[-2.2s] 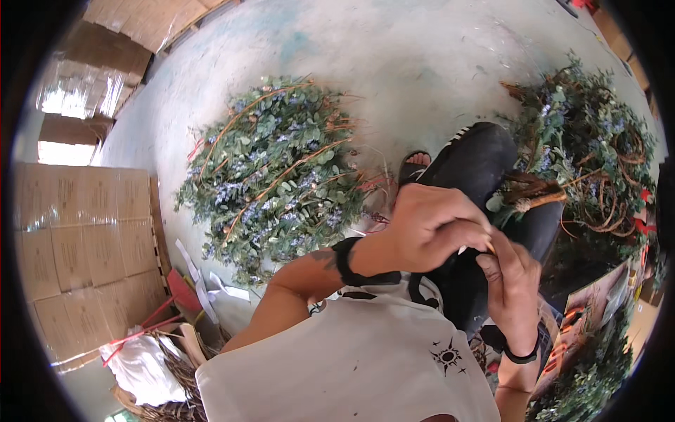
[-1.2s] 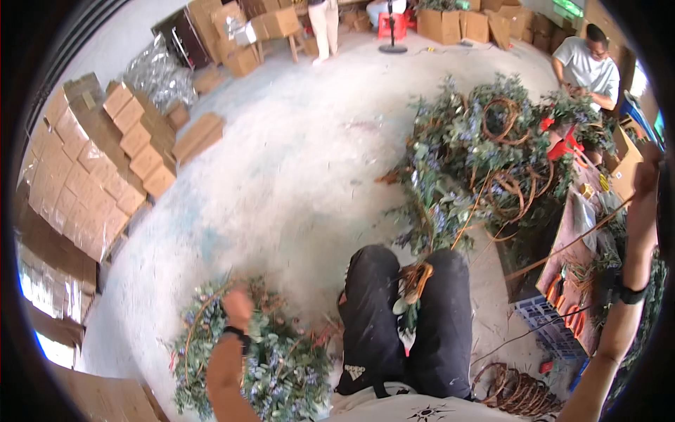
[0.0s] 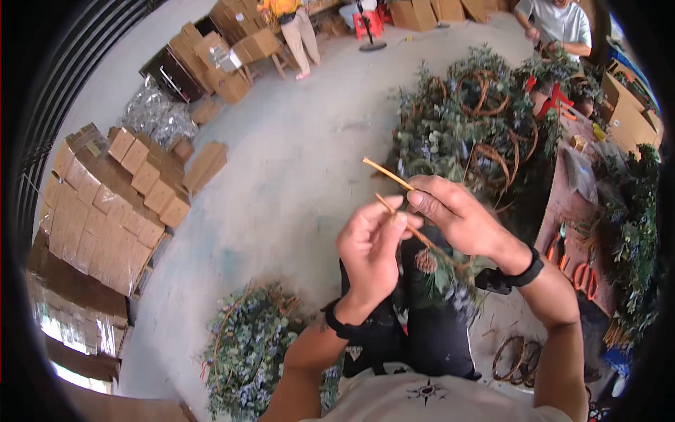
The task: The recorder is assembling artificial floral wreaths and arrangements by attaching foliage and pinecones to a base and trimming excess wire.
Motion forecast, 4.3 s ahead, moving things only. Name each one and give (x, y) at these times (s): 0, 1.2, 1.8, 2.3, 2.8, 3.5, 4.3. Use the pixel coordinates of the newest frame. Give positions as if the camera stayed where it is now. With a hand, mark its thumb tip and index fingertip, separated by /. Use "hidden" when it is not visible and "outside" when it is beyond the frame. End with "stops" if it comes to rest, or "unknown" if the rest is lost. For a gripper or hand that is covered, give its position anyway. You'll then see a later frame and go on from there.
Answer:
artificial foliage branch with long tan stem: (399, 180) (413, 260) (408, 222) (407, 224) (406, 226) (397, 239) (412, 237)
artificial foliage sprig with pinecone: (435, 262) (415, 313) (420, 265) (422, 282) (421, 277) (418, 292) hidden
left hand: (395, 218)/(395, 202) (357, 223)/(354, 213) (407, 220)/(403, 218) (414, 242)/(408, 240) (404, 227)/(393, 226) (391, 235)/(384, 239) (388, 216)/(391, 233)
right hand: (412, 200)/(406, 189) (387, 251)/(389, 245) (424, 225)/(416, 226) (424, 251)/(400, 256) (413, 250)/(401, 255) (413, 255)/(396, 269) (419, 248)/(422, 242)

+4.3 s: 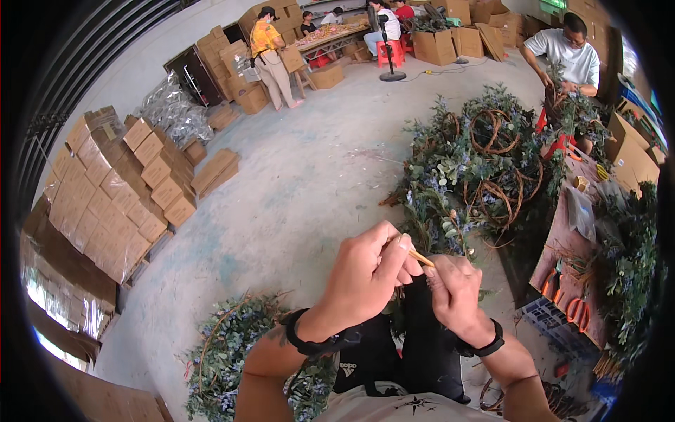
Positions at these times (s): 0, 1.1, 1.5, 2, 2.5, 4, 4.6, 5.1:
artificial foliage branch with long tan stem: (422, 258) (404, 285) (423, 301) (418, 245) (415, 220) (402, 272) (390, 277) (404, 275)
left hand: (404, 237)/(405, 252) (394, 276)/(395, 292) (413, 298)/(411, 314) (408, 253)/(415, 262) (409, 226)/(420, 233) (391, 264)/(391, 274) (380, 276)/(380, 275) (399, 268)/(395, 264)
right hand: (427, 270)/(430, 265) (417, 292)/(412, 279) (427, 304)/(418, 293) (429, 256)/(417, 242) (441, 231)/(432, 218) (413, 284)/(412, 269) (399, 290)/(395, 287) (408, 282)/(409, 275)

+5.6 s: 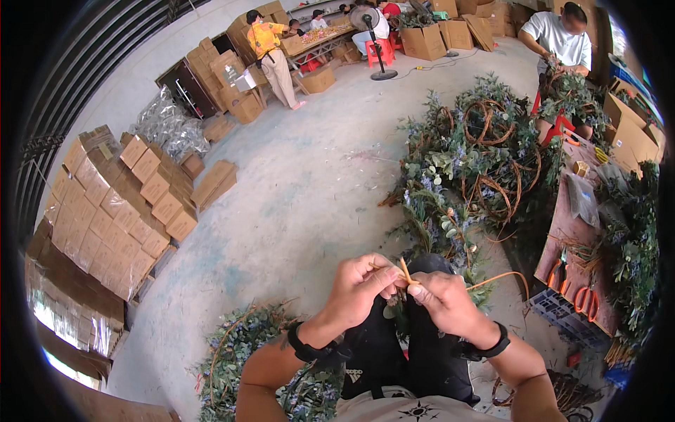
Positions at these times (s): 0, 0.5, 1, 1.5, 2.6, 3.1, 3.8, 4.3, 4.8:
artificial foliage branch with long tan stem: (411, 281) (405, 280) (404, 287) (405, 286) (422, 305) (431, 297) (420, 306) (423, 286) (384, 187)
left hand: (393, 267)/(398, 272) (399, 276)/(404, 281) (393, 272)/(395, 283) (394, 279)/(392, 275) (412, 304)/(412, 311) (416, 297)/(427, 311) (415, 317)/(424, 311) (418, 296)/(425, 302) (394, 207)/(400, 201)
right hand: (409, 288)/(409, 283) (413, 294)/(417, 301) (408, 298)/(405, 298) (416, 295)/(411, 291) (431, 312)/(424, 304) (429, 311)/(426, 303) (431, 313)/(418, 304) (435, 292)/(430, 280) (379, 163)/(373, 146)

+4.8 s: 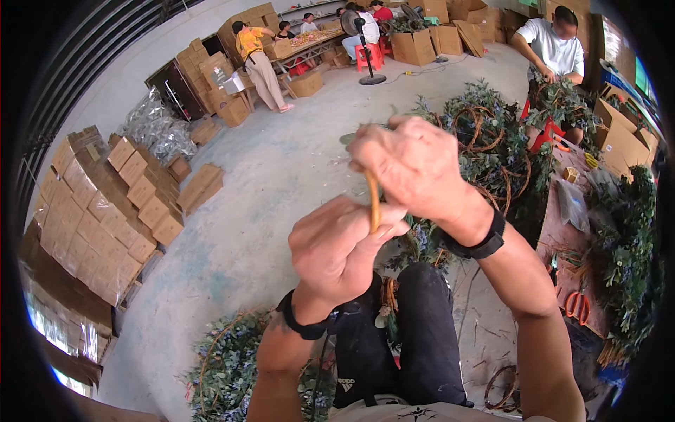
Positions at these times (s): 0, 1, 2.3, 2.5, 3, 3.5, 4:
artificial foliage branch with long tan stem: (374, 198) (386, 285) (377, 251) (373, 255) (427, 220) (452, 226) (409, 245)
left hand: (385, 220)/(392, 213) (391, 295)/(383, 266) (395, 292)/(393, 270) (395, 292)/(392, 275) (381, 285)/(376, 279) (374, 283)/(372, 274) (379, 293)/(375, 275)
right hand: (369, 172)/(363, 155) (398, 275)/(383, 262) (388, 294)/(387, 279) (388, 294)/(388, 282) (380, 299)/(373, 287) (379, 295)/(374, 282) (576, 263)/(574, 255)

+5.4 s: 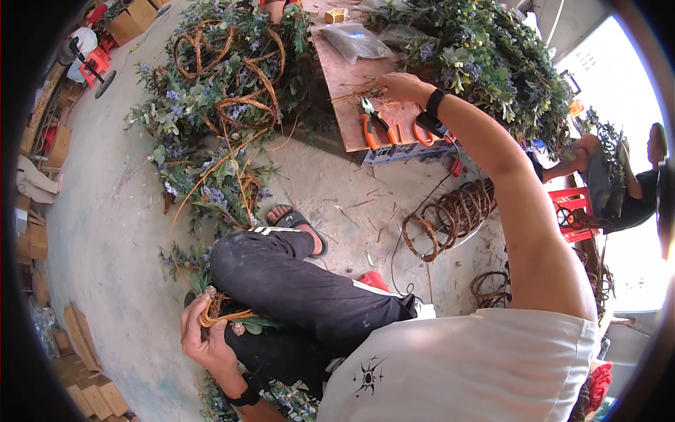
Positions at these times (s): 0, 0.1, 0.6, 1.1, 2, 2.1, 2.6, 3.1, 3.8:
artificial foliage branch with long tan stem: (192, 253) (193, 251) (192, 253) (188, 251) (181, 260) (185, 260) (184, 257) (187, 253) (184, 271)
thin brown tie wire: hidden hidden hidden hidden hidden hidden (392, 83) (433, 64) (286, 197)
right hand: (385, 98)/(386, 91) (385, 97)/(385, 92) (399, 24)/(397, 13) (385, 70)/(378, 66) (356, 44)/(351, 39) (373, 50)/(365, 44) (408, 97)/(407, 98) (403, 100)/(403, 101) (253, 270)/(230, 279)

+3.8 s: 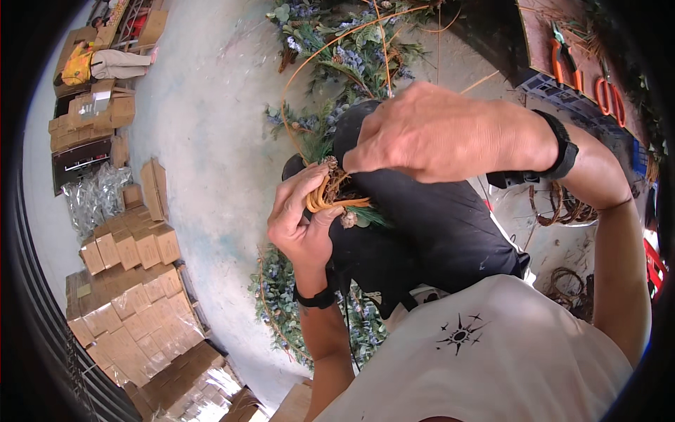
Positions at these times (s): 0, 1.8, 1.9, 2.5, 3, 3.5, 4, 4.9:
artificial foliage branch with long tan stem: (301, 132) (285, 167) (286, 167) (288, 164) (287, 165) (287, 165) (287, 165) (288, 172)
thin brown tie wire: (477, 83) (376, 149) (376, 150) (381, 145) (377, 148) (376, 148) (361, 149) (361, 148)
left hand: (348, 203)/(318, 171) (366, 196)/(319, 176) (366, 196)/(319, 177) (368, 195)/(325, 192) (369, 199)/(328, 198) unknown
right hand: (400, 156)/(364, 157) (408, 139)/(364, 147) (409, 138)/(364, 147) (405, 131)/(365, 147) (396, 135)/(362, 155) (397, 135)/(362, 154) (395, 146)/(355, 165) (398, 147)/(351, 158)

